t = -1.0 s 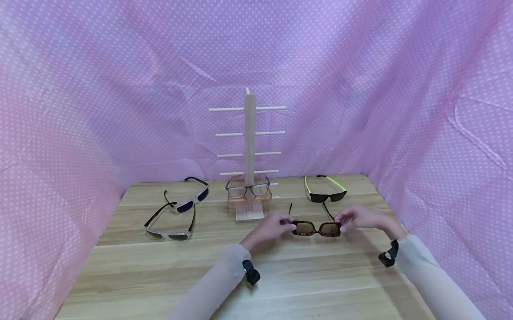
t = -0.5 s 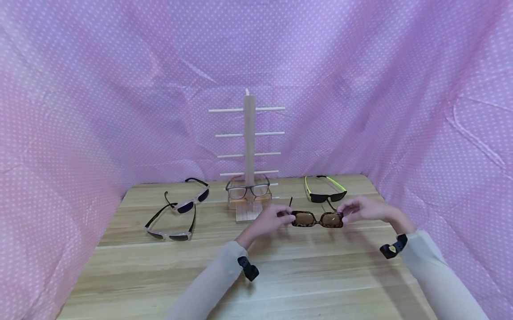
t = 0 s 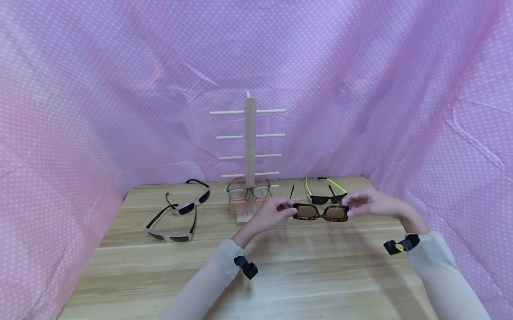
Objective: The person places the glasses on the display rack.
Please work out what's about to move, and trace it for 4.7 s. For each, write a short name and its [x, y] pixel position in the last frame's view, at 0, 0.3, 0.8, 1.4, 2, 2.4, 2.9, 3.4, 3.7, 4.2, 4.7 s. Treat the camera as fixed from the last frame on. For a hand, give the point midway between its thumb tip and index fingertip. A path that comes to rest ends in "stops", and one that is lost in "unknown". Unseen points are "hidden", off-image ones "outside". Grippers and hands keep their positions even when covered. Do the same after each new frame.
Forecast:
brown tortoiseshell sunglasses: [321, 213] [322, 211] [318, 215] [292, 221] [269, 210] [263, 202] [257, 192] [253, 186] [253, 183] [251, 179] [251, 176]
left hand: [297, 212] [296, 211] [289, 215] [262, 221] [241, 212] [235, 202] [229, 191] [227, 186] [227, 183] [226, 179] [226, 176]
right hand: [346, 213] [348, 210] [346, 214] [319, 216] [296, 208] [288, 199] [280, 188] [275, 182] [274, 178] [272, 175] [271, 172]

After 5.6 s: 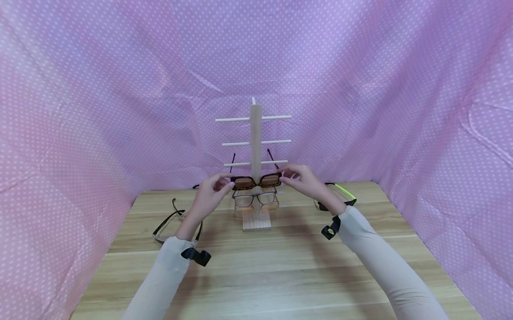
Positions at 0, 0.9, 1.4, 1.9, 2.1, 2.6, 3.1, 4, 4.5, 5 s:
left hand: [231, 180] [248, 190] [271, 202] [282, 209] [285, 210] [293, 211] [300, 208] [307, 207] stops
right hand: [276, 177] [296, 179] [313, 184] [325, 189] [328, 190] [335, 193] [343, 195] [350, 200] [350, 202] [349, 206]

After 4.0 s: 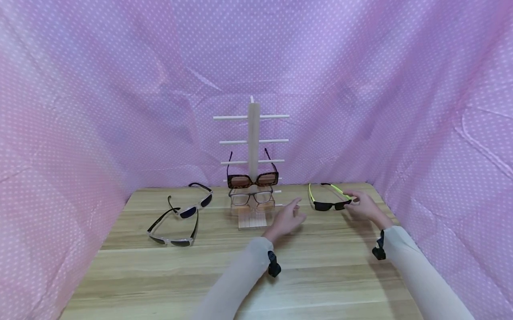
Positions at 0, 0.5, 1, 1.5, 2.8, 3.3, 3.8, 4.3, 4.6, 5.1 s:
black sunglasses with neon yellow arms: [332, 205] [332, 204] [326, 206] [322, 209] [319, 213] [320, 214] [320, 209] [321, 204] [323, 201] [325, 196]
left hand: [303, 207] [305, 207] [305, 206] [304, 208] [304, 216] [303, 215] [303, 207] [302, 198] [303, 194] [303, 191]
right hand: [345, 201] [345, 202] [344, 207] [341, 209] [337, 212] [339, 213] [339, 207] [342, 200] [346, 196] [349, 191]

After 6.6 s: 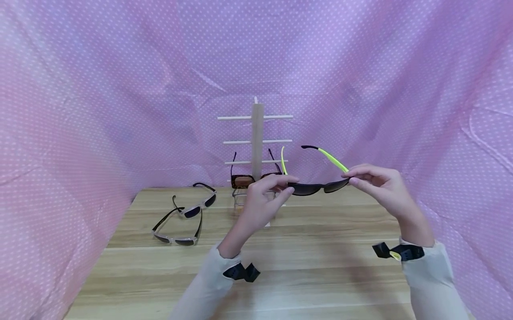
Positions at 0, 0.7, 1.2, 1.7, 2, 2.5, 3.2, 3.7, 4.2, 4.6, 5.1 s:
black sunglasses with neon yellow arms: [321, 188] [295, 192] [271, 190] [274, 190] [270, 182] [263, 169] [258, 164] stops
left hand: [294, 186] [265, 192] [242, 189] [243, 190] [240, 181] [235, 165] [231, 159] [231, 159] [231, 158] [233, 160] [232, 162]
right hand: [350, 180] [324, 184] [300, 185] [302, 183] [298, 176] [288, 164] [280, 159] stops

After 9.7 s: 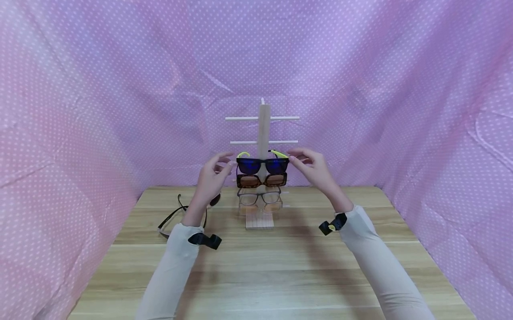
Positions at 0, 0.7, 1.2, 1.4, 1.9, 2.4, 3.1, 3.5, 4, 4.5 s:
clear-framed sunglasses with black arms: [166, 235] [166, 235] [166, 235] [166, 235] [166, 235] [166, 235] [166, 235] [166, 235] [184, 242] [189, 245]
left hand: [231, 158] [221, 163] [209, 174] [203, 179] [186, 196] [167, 209] [159, 219] [158, 222] [160, 229] [164, 240]
right hand: [288, 156] [291, 156] [274, 173] [265, 183] [245, 201] [229, 215] [218, 225] [208, 233] [203, 235] [204, 240]

